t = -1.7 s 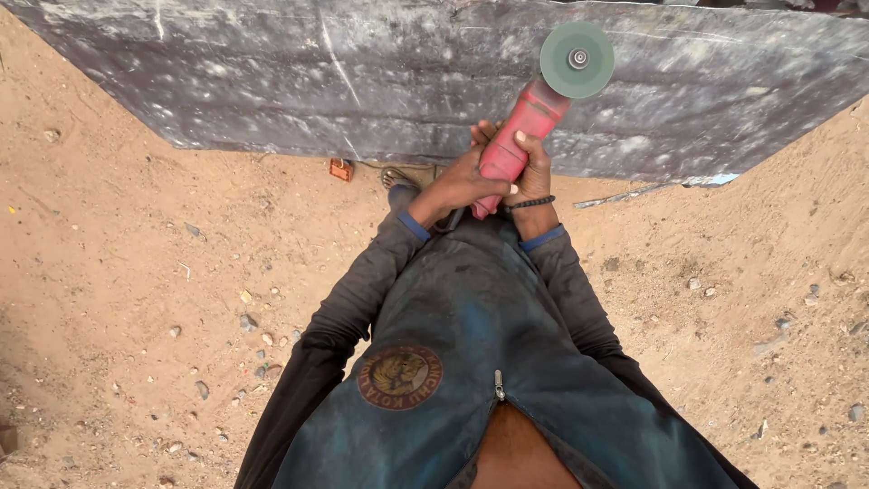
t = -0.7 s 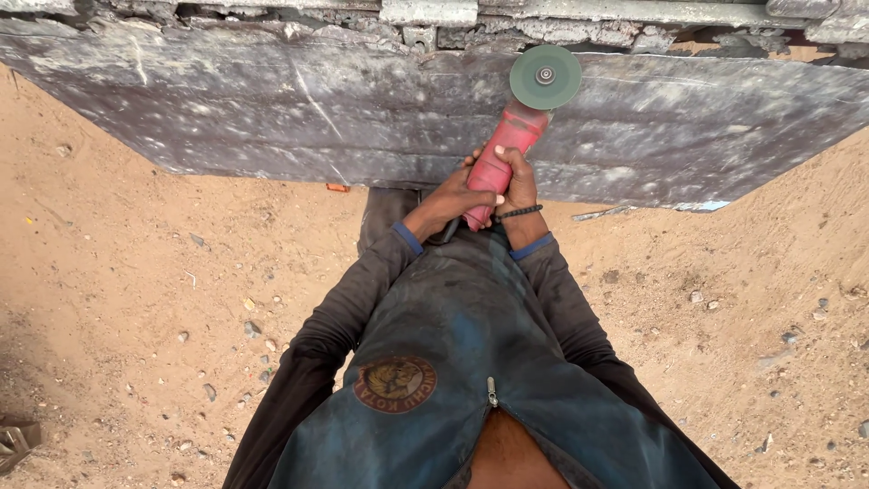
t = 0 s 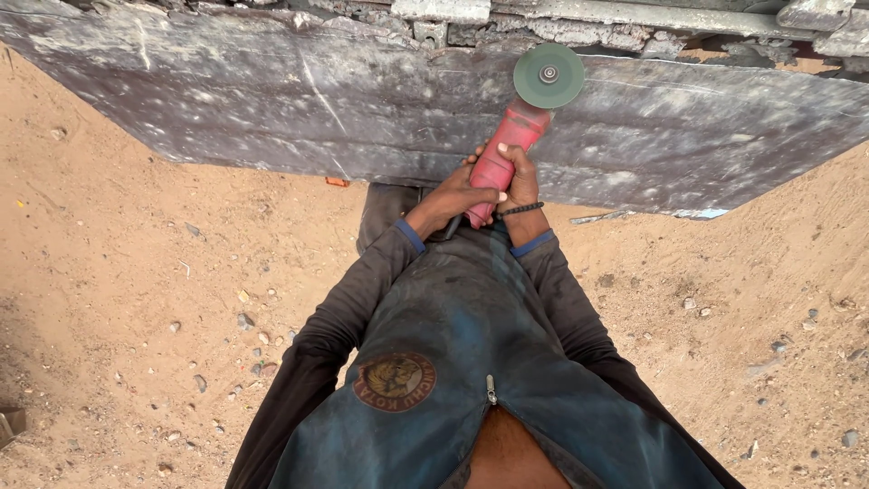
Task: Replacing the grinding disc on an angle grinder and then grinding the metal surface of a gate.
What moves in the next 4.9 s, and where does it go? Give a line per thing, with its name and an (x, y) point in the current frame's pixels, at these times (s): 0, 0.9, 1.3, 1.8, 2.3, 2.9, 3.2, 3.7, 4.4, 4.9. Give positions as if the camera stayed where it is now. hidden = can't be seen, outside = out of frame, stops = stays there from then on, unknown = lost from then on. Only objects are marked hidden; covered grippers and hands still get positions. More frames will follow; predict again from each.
red angle grinder with green disc: (519, 130) (512, 126) (512, 124) (512, 125) (510, 126) (508, 122) (506, 122) (502, 123) (509, 123) (517, 130)

